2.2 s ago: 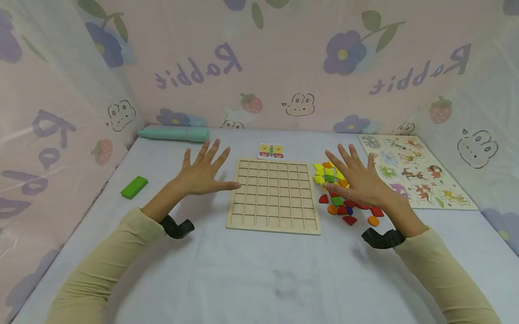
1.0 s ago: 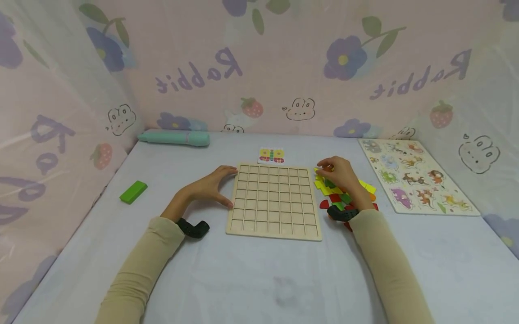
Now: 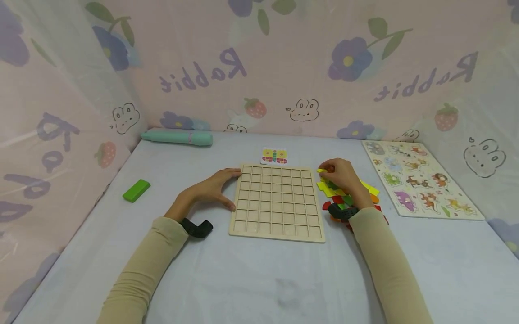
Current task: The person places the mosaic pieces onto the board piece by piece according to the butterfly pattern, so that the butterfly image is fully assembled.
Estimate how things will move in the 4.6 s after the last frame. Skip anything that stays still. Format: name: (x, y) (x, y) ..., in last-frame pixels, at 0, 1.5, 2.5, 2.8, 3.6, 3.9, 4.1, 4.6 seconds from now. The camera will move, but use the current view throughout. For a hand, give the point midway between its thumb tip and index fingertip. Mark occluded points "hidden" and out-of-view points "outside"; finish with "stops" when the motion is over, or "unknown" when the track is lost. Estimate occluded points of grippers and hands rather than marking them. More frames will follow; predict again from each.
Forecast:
yellow quarter-circle tile: (322, 170) (243, 178) stops
yellow square tile: hidden (338, 169) (340, 170) (340, 171) (329, 161) (280, 169) (266, 171) (256, 177)
right hand: (323, 171) (246, 177) (323, 165) (343, 166) (330, 160) (282, 168) (267, 172) (256, 176)

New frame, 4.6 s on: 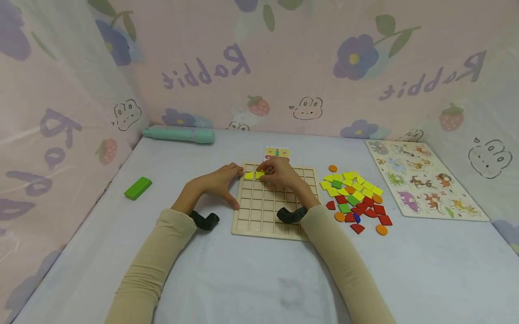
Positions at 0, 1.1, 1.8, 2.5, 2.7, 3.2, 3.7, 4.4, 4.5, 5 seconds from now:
yellow triangle tile: (328, 178) hidden (327, 176) (274, 174) (269, 176) stops
orange round tile: (332, 168) (332, 168) (332, 168) (332, 168) (332, 168) (332, 168) (332, 168) (331, 168) (325, 168) (282, 179)
right hand: (259, 175) (316, 173) (329, 176) (275, 176) (270, 177) (268, 177) (299, 167) (332, 167) (326, 167) (283, 180)

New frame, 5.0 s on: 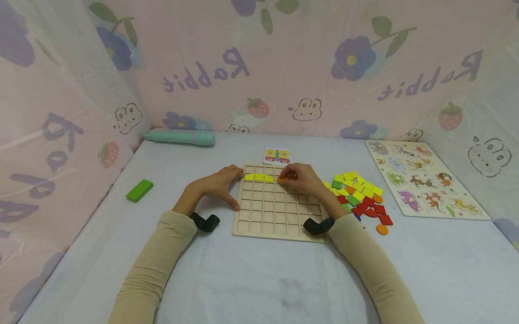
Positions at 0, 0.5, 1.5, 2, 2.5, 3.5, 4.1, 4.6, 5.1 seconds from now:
yellow triangle tile: (354, 175) (354, 175) (354, 175) (352, 170) (353, 170) (290, 181) stops
right hand: (283, 180) (283, 179) (359, 173) (355, 170) (355, 171) (292, 180) (327, 172) (343, 179) (338, 176)

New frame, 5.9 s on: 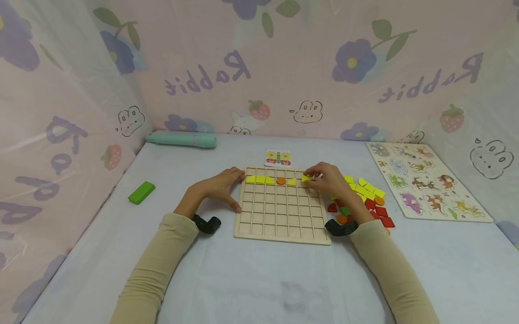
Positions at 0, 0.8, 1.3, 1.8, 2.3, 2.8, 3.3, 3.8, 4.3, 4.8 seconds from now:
yellow quarter-circle tile: (362, 182) (362, 182) (362, 182) (362, 182) (357, 180) (355, 179) (351, 172) (312, 181) stops
right hand: (308, 179) (305, 184) (327, 173) (364, 181) (357, 178) (357, 179) (351, 174) (314, 183) (312, 183) (323, 179)

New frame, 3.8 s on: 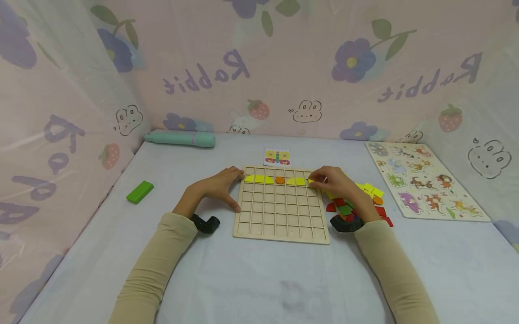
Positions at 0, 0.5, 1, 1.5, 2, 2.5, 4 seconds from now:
yellow square tile: (346, 178) (346, 178) (346, 178) (346, 178) (346, 178) (344, 175) (248, 187)
right hand: (313, 183) (312, 183) (322, 179) (352, 183) (350, 176) (348, 176) (249, 189)

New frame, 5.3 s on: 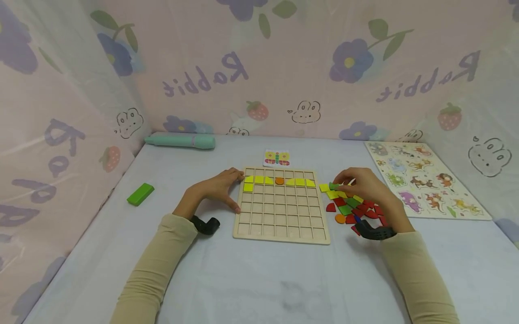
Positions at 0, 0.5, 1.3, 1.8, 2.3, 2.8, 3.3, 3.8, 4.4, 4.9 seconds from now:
orange round tile: hidden (349, 192) (347, 188) (289, 187) (260, 188) stops
yellow square tile: (324, 187) (324, 187) (324, 187) (324, 187) (324, 187) (324, 187) (324, 187) (324, 187) (324, 186) (309, 177)
right hand: (340, 187) (351, 190) (348, 191) (291, 188) (260, 190) (259, 191) (289, 188) (321, 184) (324, 188) (310, 179)

